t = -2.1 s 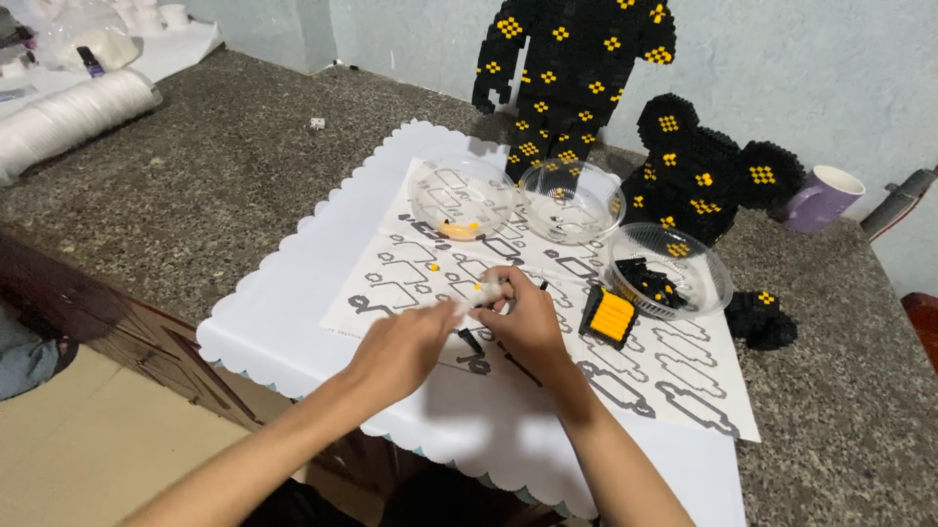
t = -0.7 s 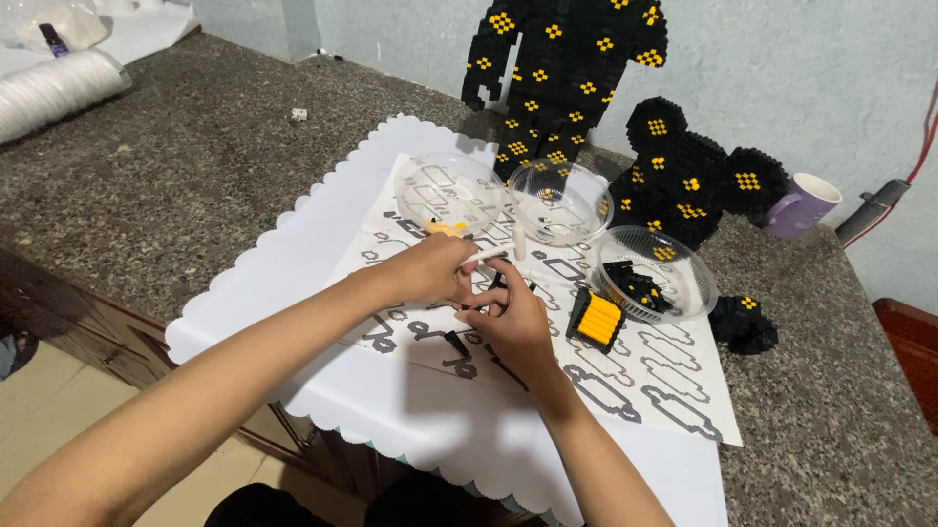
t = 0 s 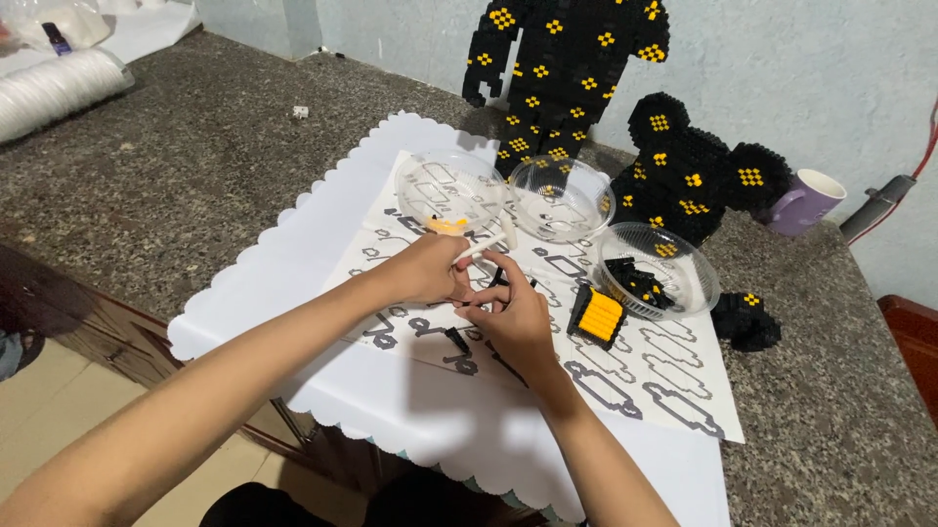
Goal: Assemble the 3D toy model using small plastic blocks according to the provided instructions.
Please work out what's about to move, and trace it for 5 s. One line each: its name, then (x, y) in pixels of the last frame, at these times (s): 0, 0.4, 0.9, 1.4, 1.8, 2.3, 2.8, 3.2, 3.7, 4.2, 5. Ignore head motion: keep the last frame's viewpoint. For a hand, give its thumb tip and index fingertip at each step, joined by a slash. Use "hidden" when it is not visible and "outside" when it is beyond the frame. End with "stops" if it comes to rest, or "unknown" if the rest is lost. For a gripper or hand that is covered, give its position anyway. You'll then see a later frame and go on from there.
small white plastic hammer: (485, 246) (481, 250) (429, 219) (432, 225) (448, 240) (443, 245) (446, 243) (452, 242) (488, 263) (480, 267) (512, 239)
black block frame with posts: (497, 297) (491, 299) (493, 317) stops
small black block post: hidden hidden (474, 271) (484, 268) (484, 269) (482, 273) (482, 276) (484, 272) (496, 277) hidden hidden
left hand: (464, 302)/(456, 285) (462, 300)/(454, 288) (467, 260)/(437, 250) (472, 267)/(442, 260) (480, 275)/(452, 277) (477, 275)/(442, 280) (477, 280)/(442, 281) (481, 277)/(461, 274) (478, 262)/(461, 282) (471, 267)/(460, 285) (489, 278)/(488, 270)
right hand: (470, 315)/(483, 257) (465, 316)/(486, 264) (476, 291)/(490, 258) (495, 277)/(497, 263) (495, 274)/(493, 266) (493, 278)/(494, 271) (492, 283)/(496, 273) (484, 287)/(498, 256) (486, 287)/(504, 258) (482, 283)/(496, 274) (483, 289)/(491, 279)

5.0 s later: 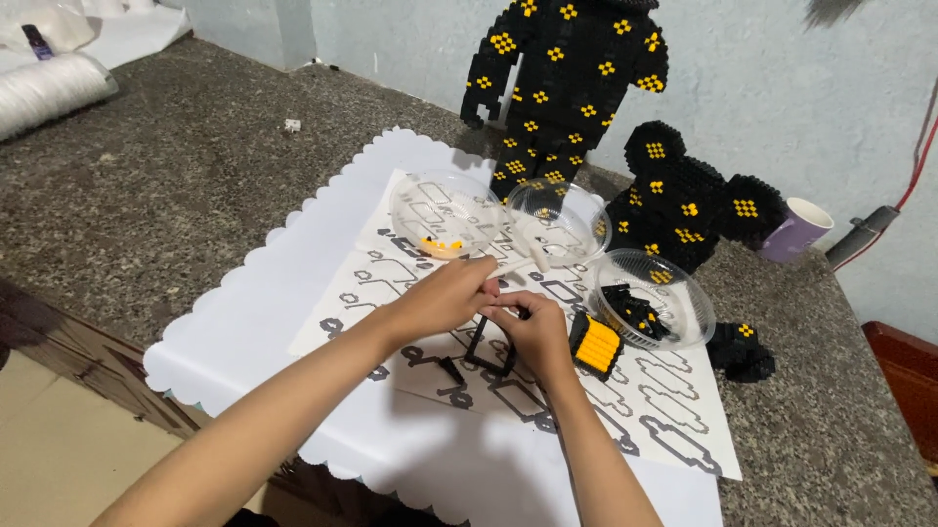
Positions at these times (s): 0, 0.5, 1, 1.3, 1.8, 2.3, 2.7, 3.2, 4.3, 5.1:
small white plastic hammer: (514, 263) (510, 268) (493, 254) (478, 254) (447, 276) (412, 295) (383, 310) stops
small black block post: hidden hidden hidden hidden (452, 310) (498, 278) (500, 281) (500, 282) stops
left hand: (488, 300)/(487, 292) (490, 303)/(488, 292) (476, 289)/(472, 286) (487, 293)/(472, 281) (448, 296)/(446, 282) (490, 275)/(496, 271) (500, 287)/(508, 272) (501, 286)/(506, 273) (499, 290)/(507, 281) (500, 290)/(509, 280)
right hand: (480, 310)/(488, 299) (484, 310)/(491, 300) (500, 314)/(510, 294) (504, 308)/(505, 296) (514, 304)/(516, 295) (518, 290)/(529, 272) (517, 285)/(522, 270) (523, 287)/(524, 275) (513, 294)/(527, 275) (514, 294)/(522, 273)

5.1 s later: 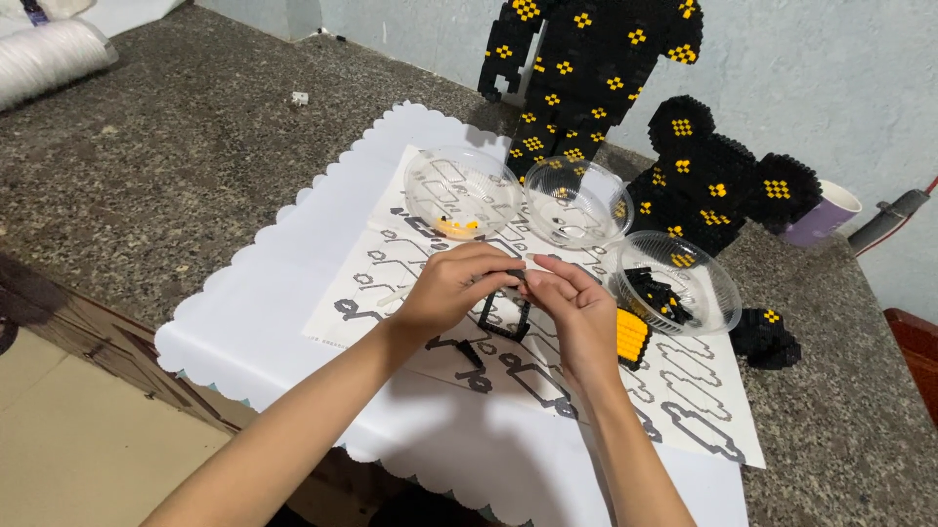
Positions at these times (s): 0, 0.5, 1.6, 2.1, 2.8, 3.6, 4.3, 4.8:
black block frame with posts: (504, 313) (504, 313) (504, 313) (514, 307) (515, 305) (513, 304) (531, 283) (525, 270)
small black block post: (517, 274) (515, 279) (515, 283) (482, 314) (489, 311) (494, 314) (512, 274) (504, 262)
left hand: (515, 276)/(524, 266) (513, 282)/(521, 274) (508, 288)/(512, 276) (479, 323)/(493, 312) (486, 322)/(498, 321) (482, 326)/(506, 311) (507, 294)/(521, 252) (507, 285)/(516, 242)
right hand: (528, 280)/(536, 258) (521, 289)/(534, 255) (533, 287)/(533, 262) (525, 354)/(516, 316) (524, 352)/(516, 314) (523, 350)/(518, 305) (548, 302)/(552, 262) (544, 298)/(554, 248)

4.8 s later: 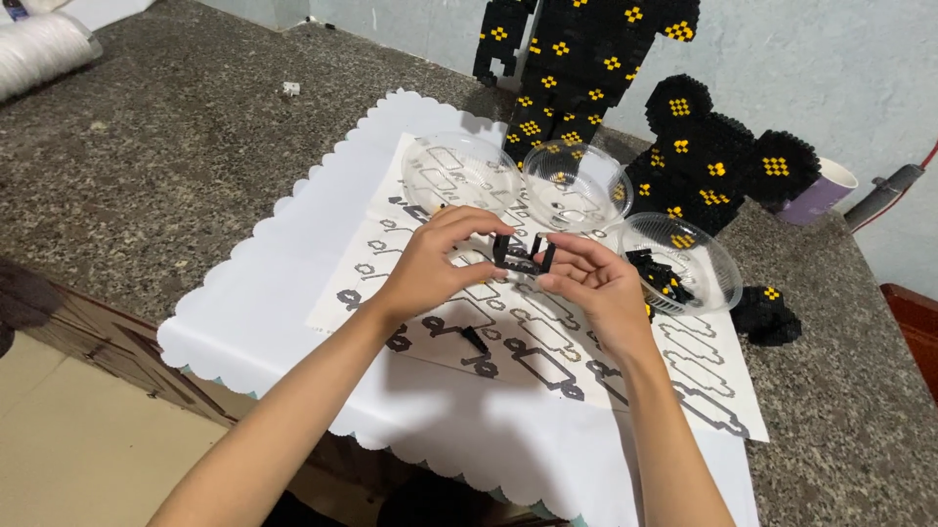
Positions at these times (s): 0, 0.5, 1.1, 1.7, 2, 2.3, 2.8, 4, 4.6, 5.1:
black block frame with posts: (522, 256) (525, 251) (530, 277) (528, 273) (536, 273) (524, 281) (533, 291) stops
yellow and black block roof: (645, 312) (634, 315) (621, 319) (616, 324) (610, 325) (620, 279) (592, 284) (574, 290) stops
left hand: (503, 272)/(511, 228) (506, 273)/(509, 229) (518, 291)/(528, 242) (523, 287)/(531, 268) (526, 288)/(535, 265) (527, 283)/(532, 267) (536, 290)/(538, 264) (541, 302)/(541, 277) (546, 314)/(546, 289) (546, 314)/(546, 289)
right hand: (541, 284)/(550, 234) (552, 285)/(561, 235) (602, 360)/(609, 311) (610, 362)/(607, 296) (592, 361)/(601, 299) (644, 273)/(623, 244) (621, 277)/(602, 259) (581, 297)/(585, 259) (570, 302)/(585, 257) (569, 302)/(590, 255)

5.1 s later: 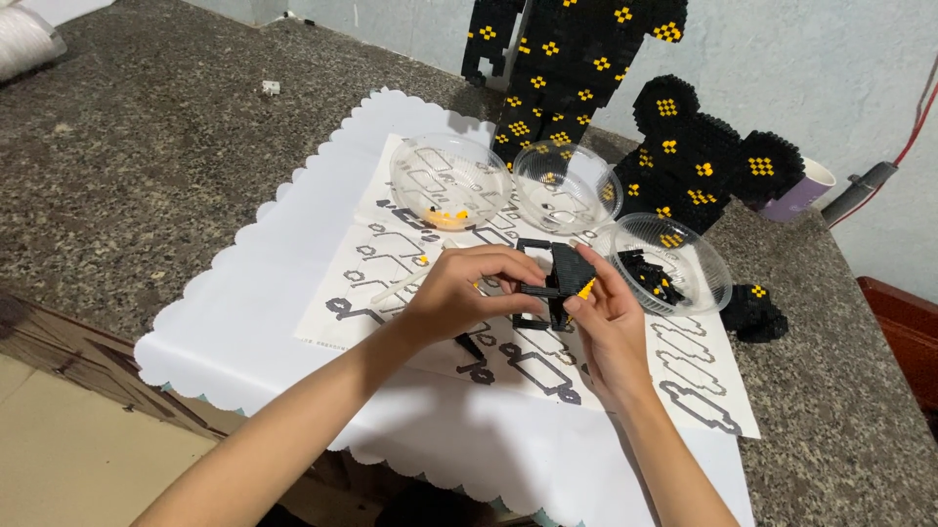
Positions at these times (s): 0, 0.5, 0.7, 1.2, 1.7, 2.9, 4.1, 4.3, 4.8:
black block frame with posts: (533, 287) (534, 286) (532, 284) (532, 276) (532, 274) (545, 312) (518, 304) (513, 299) (511, 297)
yellow and black block roof: (572, 281) (572, 278) (572, 274) (572, 272) (570, 271) (572, 286) (528, 273) (524, 260) (521, 260)
left hand: (543, 309)/(542, 285) (541, 311)/(544, 287) (541, 309)/(544, 286) (542, 306)/(544, 287) (541, 306)/(543, 286) (538, 313)/(521, 301) (532, 289)/(537, 242) (524, 276)/(525, 226) (522, 278)/(522, 227)
right hand: (563, 297)/(583, 250) (560, 300)/(582, 247) (559, 300)/(584, 244) (558, 302)/(586, 241) (558, 302)/(586, 242) (557, 286)/(579, 243) (541, 313)/(560, 264) (534, 312)/(555, 264) (532, 314)/(552, 267)

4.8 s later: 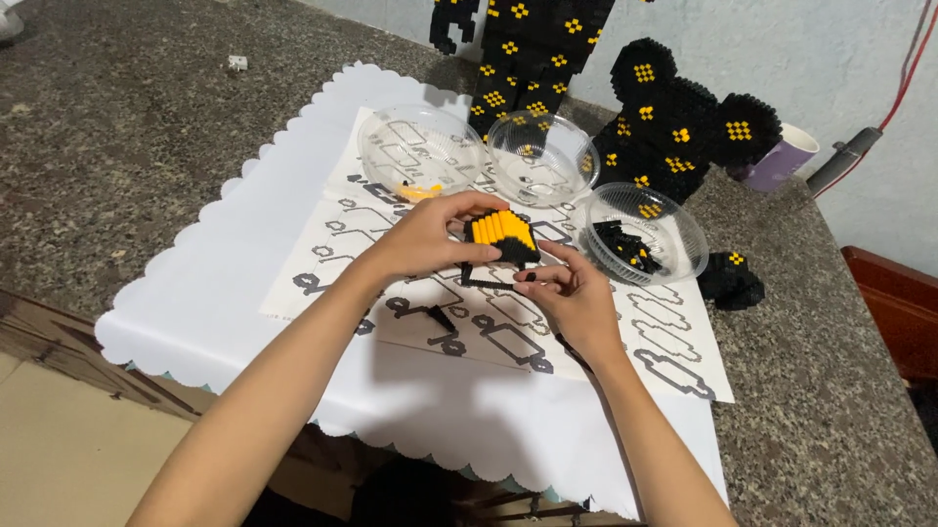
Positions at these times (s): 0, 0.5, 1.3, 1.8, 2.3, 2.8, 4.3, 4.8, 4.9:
yellow and black block roof: (503, 236) (503, 233) (507, 222) (482, 186) (486, 204) (494, 199) (505, 229) (503, 239) (502, 244)
left hand: (503, 254)/(503, 202) (503, 241)/(502, 200) (497, 225)/(497, 197) (473, 193)/(465, 160) (483, 210)/(476, 177) (485, 202)/(480, 173) (501, 225)/(511, 201) (499, 237)/(515, 211) (499, 243)/(516, 211)
right hand: (517, 292)/(536, 244) (531, 272)/(555, 234) (546, 263)/(555, 232) (542, 272)/(556, 235) (540, 283)/(550, 246) (527, 276)/(541, 247) (532, 278)/(554, 245) (523, 288)/(548, 244) (521, 297)/(546, 248)

